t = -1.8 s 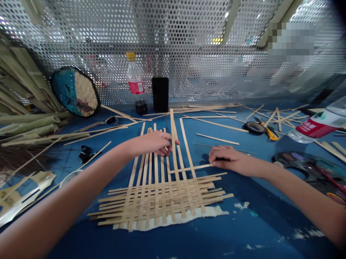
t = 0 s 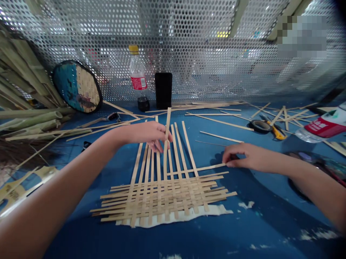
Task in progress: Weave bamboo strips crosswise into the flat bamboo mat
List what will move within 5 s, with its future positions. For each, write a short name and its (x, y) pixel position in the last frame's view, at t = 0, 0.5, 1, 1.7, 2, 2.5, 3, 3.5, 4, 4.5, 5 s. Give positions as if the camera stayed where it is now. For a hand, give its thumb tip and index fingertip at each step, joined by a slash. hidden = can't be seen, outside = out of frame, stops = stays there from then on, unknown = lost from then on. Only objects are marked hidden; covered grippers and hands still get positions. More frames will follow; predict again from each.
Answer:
thin bamboo strip: (212, 167) (212, 169) (208, 170) (208, 171) (205, 170) (205, 172) (200, 169) (200, 169) (198, 170) stops
left hand: (172, 141)/(174, 142) (169, 146)/(171, 150) (163, 157)/(164, 157) (165, 173)/(160, 175) (165, 169)/(162, 173) (165, 172)/(161, 176) (161, 165)/(155, 175) (155, 148)/(152, 140) (151, 138)/(152, 139) (156, 156)/(150, 157) (152, 159)/(149, 160)
right hand: (226, 165)/(225, 166) (226, 168)/(229, 170) (221, 168)/(224, 170) (225, 167)/(229, 170) (219, 168)/(222, 171) (225, 169)/(230, 171) (216, 164)/(217, 169) (216, 165)/(215, 169) (214, 167)/(213, 170) (214, 166)/(214, 170) (218, 168)/(218, 172)

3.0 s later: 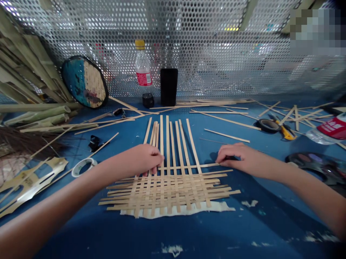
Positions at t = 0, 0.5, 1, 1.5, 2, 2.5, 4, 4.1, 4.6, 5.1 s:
thin bamboo strip: (203, 166) (203, 166) (201, 167) (201, 167) (201, 168) (199, 167) (188, 166) stops
left hand: (164, 160)/(158, 169) (159, 143)/(155, 136) (155, 133)/(156, 135) (160, 151)/(153, 152) (156, 154)/(152, 155) (155, 157)/(154, 162) (152, 148)/(156, 138) (151, 145)/(154, 135) (154, 131)/(155, 133) (156, 135)/(157, 136)
right hand: (219, 162)/(220, 166) (219, 163)/(219, 167) (218, 164)/(216, 167) (217, 163)/(217, 168) (221, 166)/(221, 169) (222, 165)/(222, 168) (206, 162)/(207, 166) (206, 162)/(207, 167) (207, 164)/(209, 168) (208, 164)/(209, 168)

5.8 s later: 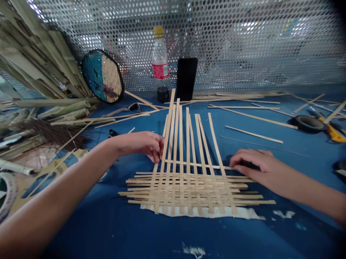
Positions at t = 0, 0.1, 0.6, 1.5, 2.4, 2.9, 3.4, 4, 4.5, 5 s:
thin bamboo strip: (205, 165) (205, 166) (198, 164) (191, 165) (192, 165) (186, 168) (185, 172) (190, 172) (188, 173) (191, 171)
left hand: (160, 152)/(163, 154) (160, 153)/(163, 156) (162, 153)/(164, 154) (157, 161)/(155, 164) (168, 168)/(167, 160) (182, 183)/(172, 171) (181, 183)/(171, 178) (181, 193)/(187, 172) (187, 211)/(190, 172) (123, 154)/(124, 148)
right hand: (234, 165)/(231, 168) (234, 165)/(232, 168) (223, 161)/(222, 165) (227, 161)/(226, 166) (224, 164)/(216, 160) (196, 172)/(197, 172) (197, 173)/(198, 177) (203, 171)/(196, 169) (189, 197)/(186, 169) (192, 201)/(189, 167)

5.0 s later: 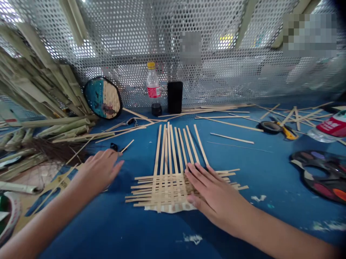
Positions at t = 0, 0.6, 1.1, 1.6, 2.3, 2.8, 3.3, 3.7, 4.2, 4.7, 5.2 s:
thin bamboo strip: (125, 148) (134, 143) (132, 140) (179, 141) (245, 158) (248, 154) (242, 160) (235, 163) (231, 165) (231, 166) (258, 160)
woven bamboo mat: (177, 185) (177, 185) (177, 185) (177, 185) (182, 184) stops
left hand: (126, 164)/(126, 159) (136, 149)/(134, 151) (133, 142)/(128, 144) (168, 143)/(167, 141) (206, 148)/(202, 151) (210, 146)/(208, 152) (205, 146)/(202, 143) (204, 139)/(199, 139) (204, 146)/(203, 144) (206, 157)/(197, 148) (201, 159)/(199, 151)
right hand: (189, 197)/(184, 170) (225, 146)/(212, 149) (210, 167)/(202, 173) (225, 150)/(211, 142) (246, 155)/(259, 162) (248, 153)/(260, 160) (241, 158)/(263, 163) (238, 161)/(259, 164) (230, 160)/(243, 169) (232, 162)/(238, 169) (213, 168)/(217, 173)

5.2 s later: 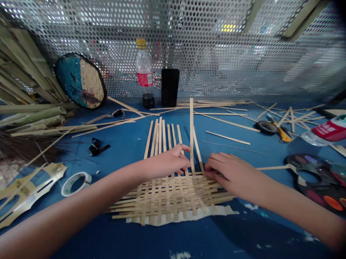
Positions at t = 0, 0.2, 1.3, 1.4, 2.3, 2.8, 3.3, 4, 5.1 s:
thin bamboo strip: (259, 169) (263, 173) (205, 168) (205, 168) (209, 166) (207, 168) (200, 166) (207, 166) (202, 166)
left hand: (194, 163)/(192, 152) (193, 161)/(191, 152) (193, 161)/(192, 151) (191, 159)/(191, 149) (174, 162)/(180, 163) (179, 166)/(182, 158) unknown
right hand: (207, 173)/(211, 178) (210, 167)/(213, 174) (210, 166)/(210, 171) (210, 165)/(209, 170) (214, 165)/(213, 169) (211, 165)/(216, 172) (206, 164)/(206, 171) (211, 166)/(211, 170) (205, 165)/(211, 172)

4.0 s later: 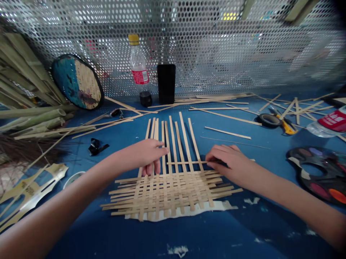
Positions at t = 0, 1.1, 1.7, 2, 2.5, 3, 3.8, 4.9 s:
thin bamboo strip: (205, 162) (200, 162) (203, 159) (203, 160) (194, 160) (194, 160) (194, 161) (184, 160)
left hand: (171, 152)/(163, 145) (161, 159)/(162, 163) (160, 158)/(160, 154) (160, 156)/(160, 154) (160, 153)/(160, 155) (152, 150)/(155, 143) (147, 141)/(154, 141) (152, 156)/(154, 157)
right hand: (208, 161)/(209, 166) (203, 161)/(209, 168) (212, 157)/(214, 160) (212, 160)/(215, 161) (208, 160)/(213, 165) (211, 160)/(211, 162) (213, 161)/(213, 163) (204, 160)/(201, 163)

